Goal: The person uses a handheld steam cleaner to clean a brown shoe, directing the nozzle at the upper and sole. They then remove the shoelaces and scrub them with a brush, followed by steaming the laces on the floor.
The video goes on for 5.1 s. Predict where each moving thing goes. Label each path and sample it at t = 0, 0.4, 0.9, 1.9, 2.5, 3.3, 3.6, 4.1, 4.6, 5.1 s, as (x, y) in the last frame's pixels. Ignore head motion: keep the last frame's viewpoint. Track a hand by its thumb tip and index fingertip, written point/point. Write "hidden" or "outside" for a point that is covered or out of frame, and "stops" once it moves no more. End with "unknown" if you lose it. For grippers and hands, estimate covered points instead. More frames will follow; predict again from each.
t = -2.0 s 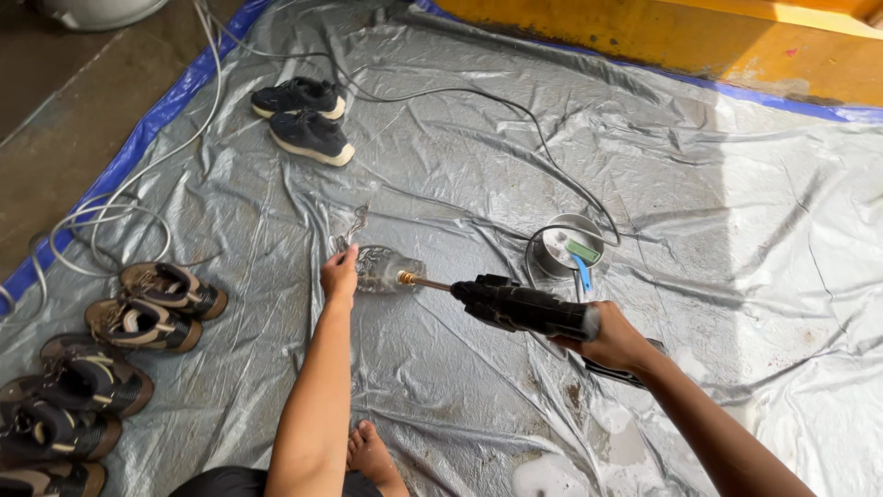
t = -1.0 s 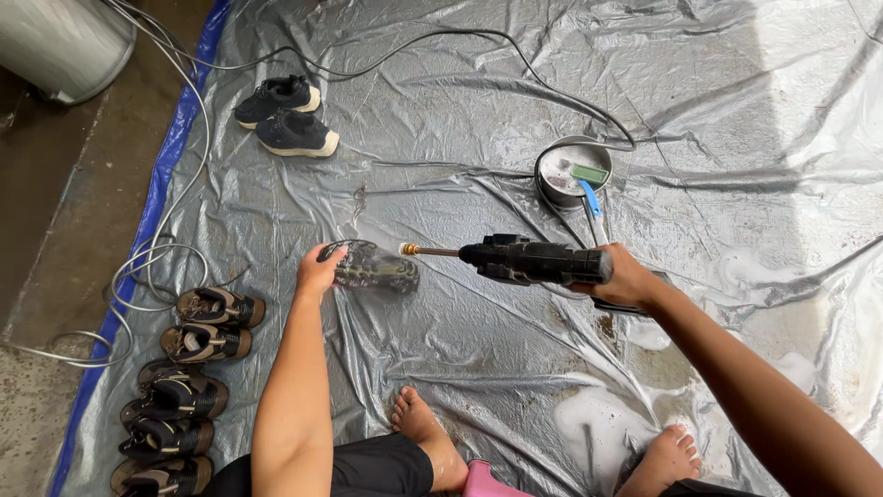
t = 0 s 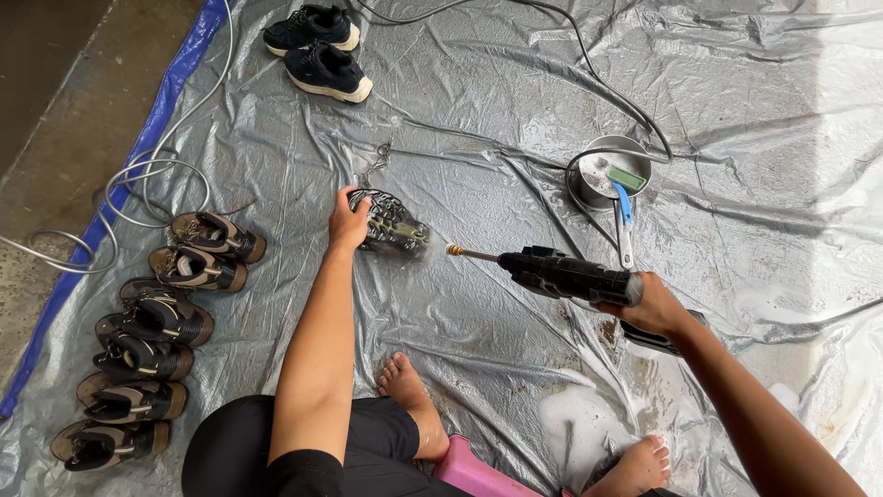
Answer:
brown hiking shoe: (390, 225) (395, 223) (415, 231) (429, 244) (436, 238) (429, 224) (429, 221) (428, 224) stops
black handheld steam cleaner gun: (566, 276) (562, 259) (593, 278) (597, 275) (606, 275) (600, 276) (590, 289) (597, 284) (594, 278) (594, 286)
left hand: (372, 199)/(357, 190) (367, 195)/(363, 181) (404, 184)/(415, 179) (419, 222)/(395, 220) (440, 214)/(415, 206) (427, 216)/(419, 185) (425, 211)/(414, 183) (413, 183)/(419, 170) (410, 187)/(416, 174) (424, 179)/(415, 182)
right hand: (589, 317)/(608, 311) (590, 298)/(597, 295) (627, 325)/(630, 314) (634, 320)/(657, 315) (644, 319)/(670, 317) (626, 322)/(640, 322) (623, 333)/(644, 330) (627, 325)/(650, 326) (621, 332)/(639, 333) (616, 335)/(643, 347)

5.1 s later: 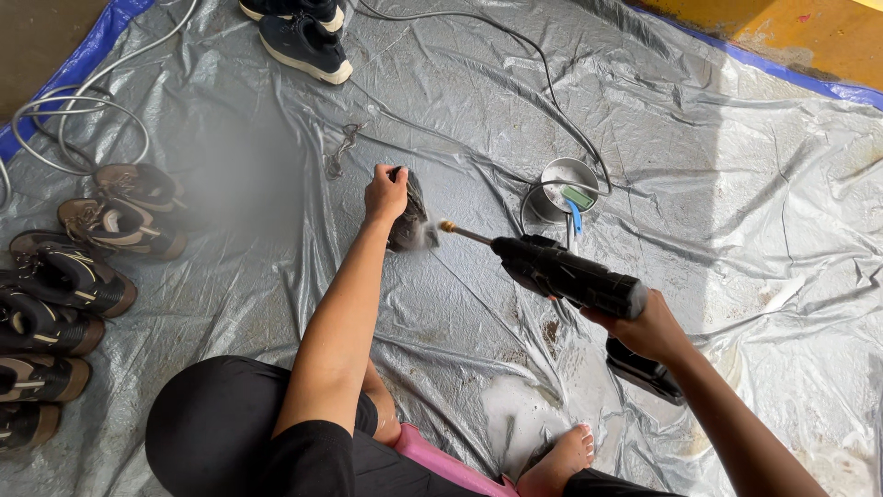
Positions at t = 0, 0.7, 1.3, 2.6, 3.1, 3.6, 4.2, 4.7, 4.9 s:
brown hiking shoe: (411, 214) (416, 224) (426, 220) (432, 213) (427, 221) (413, 238) (413, 239) (407, 236) (413, 232)
black handheld steam cleaner gun: (566, 276) (563, 283) (568, 276) (558, 279) (570, 284) (546, 289) (539, 296) (496, 270) (493, 268)
left hand: (412, 164)/(400, 167) (438, 192)/(400, 169) (430, 186)/(398, 180) (431, 179)/(403, 190) (412, 188)/(403, 204) (437, 245)/(426, 243) (405, 216)/(397, 212) (403, 221)/(367, 242) (406, 214)/(372, 230)
right hand: (583, 319)/(602, 332) (578, 318)/(601, 333) (582, 316)/(606, 330) (579, 325)/(581, 315) (591, 328)/(602, 328) (575, 331)/(591, 335) (569, 337)/(587, 342) (504, 309)/(525, 315) (506, 311)/(523, 312)

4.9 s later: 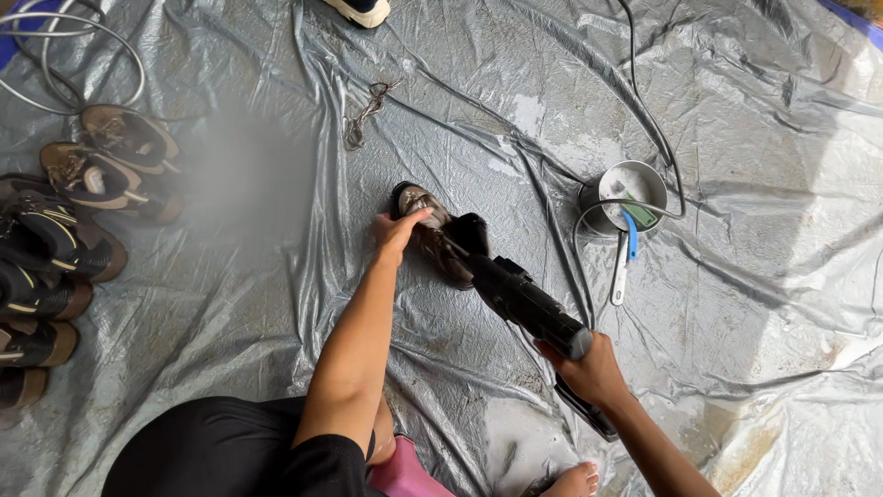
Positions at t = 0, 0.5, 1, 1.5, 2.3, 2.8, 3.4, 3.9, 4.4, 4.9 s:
brown hiking shoe: (439, 235) (498, 187) (549, 178) (445, 141) (380, 135) (398, 148) (390, 131) (372, 120) (406, 124) (445, 133)
black handheld steam cleaner gun: (527, 304) (604, 301) (630, 323) (597, 334) (518, 301) (536, 303) (536, 294) (558, 318) (547, 304) (557, 296)
left hand: (434, 216)/(393, 223) (505, 198)/(524, 153) (540, 210)/(605, 194) (441, 110)/(390, 57) (320, 55)/(304, 64) (298, 37)/(334, 62) (277, 21)/(325, 29) (264, 35)/(328, 34) (287, 30)/(356, 29) (352, 18)/(396, 30)
right hand: (535, 362)/(554, 364) (597, 355)/(609, 376) (614, 379)/(617, 398) (597, 394)/(602, 406) (513, 356)/(521, 368) (534, 360)/(538, 376) (541, 357)/(540, 372) (564, 377)/(569, 396) (542, 368)/(546, 384) (565, 363)/(550, 379)

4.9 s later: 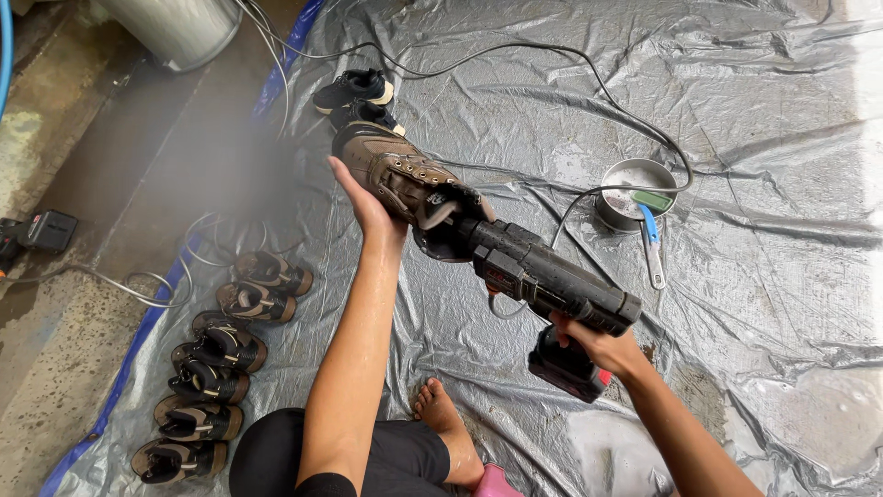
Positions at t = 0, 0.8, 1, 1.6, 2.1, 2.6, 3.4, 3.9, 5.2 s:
brown hiking shoe: (407, 186) (390, 179) (391, 179) (418, 195) (428, 193) (426, 199) (389, 169) (375, 160) (398, 159)
black handheld steam cleaner gun: (545, 276) (559, 273) (563, 272) (559, 274) (556, 276) (548, 278) (563, 276) (546, 282) (558, 271)
left hand: (324, 148)/(368, 144) (307, 143)/(343, 145) (314, 144)/(339, 143) (456, 244)/(404, 147) (436, 192)/(402, 157) (432, 194)/(403, 158) (353, 138)/(332, 120) (347, 120)/(308, 109) (381, 143)/(355, 113)
right hand: (567, 327)/(568, 349) (575, 330)/(564, 333) (583, 322)/(581, 338) (580, 316)/(587, 336) (577, 321)/(585, 333) (568, 327)/(578, 334) (571, 331)/(574, 342) (571, 331)/(568, 324) (576, 340)/(591, 339)

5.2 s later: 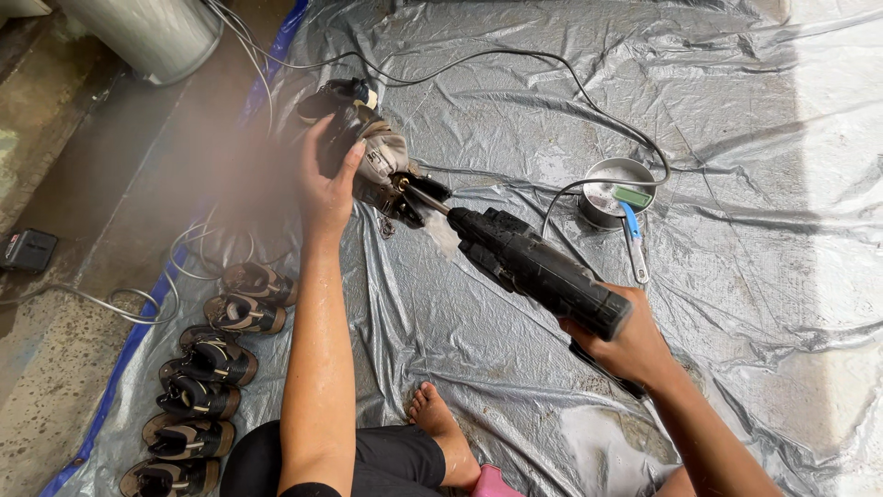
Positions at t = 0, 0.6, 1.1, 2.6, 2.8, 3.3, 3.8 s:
brown hiking shoe: (378, 166) (387, 176) (383, 175) (371, 190) (373, 186) (378, 189) (384, 189)
left hand: (360, 150)/(333, 122) (385, 162)/(369, 133) (368, 159)/(347, 133) (315, 162)/(284, 145) (319, 160)/(290, 144) (327, 159)/(301, 149) (329, 157)/(308, 152)
right hand: (559, 335)/(573, 333) (566, 332)/(585, 339) (566, 343)/(587, 350) (561, 331)/(576, 328) (557, 326)/(569, 332) (548, 327)/(561, 345) (550, 318)/(563, 348)

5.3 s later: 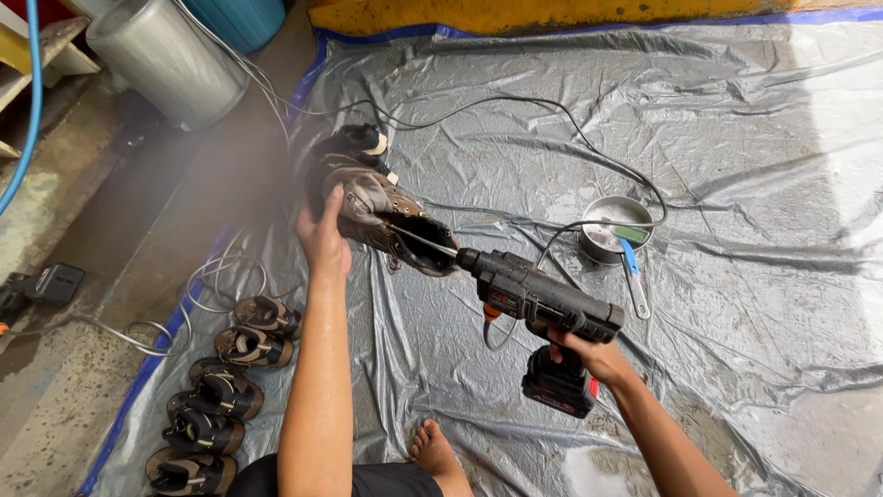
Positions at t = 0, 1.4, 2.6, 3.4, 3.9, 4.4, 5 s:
brown hiking shoe: (381, 217) (406, 223) (406, 231) (417, 225) (413, 217) (430, 228) (434, 244)
black handheld steam cleaner gun: (539, 297) (554, 300) (547, 278) (550, 290) (559, 300) (572, 301) (588, 314)
left hand: (341, 184)/(313, 175) (407, 214)/(396, 186) (403, 210)/(386, 186) (404, 198)/(390, 185) (398, 192)/(382, 178) (438, 214)/(431, 187) (429, 217)/(418, 197)
right hand: (551, 345)/(553, 359) (572, 361)/(598, 376) (583, 331)/(615, 361) (580, 352)/(605, 352) (592, 364)/(608, 351) (610, 363)/(630, 357) (624, 377)/(646, 372)

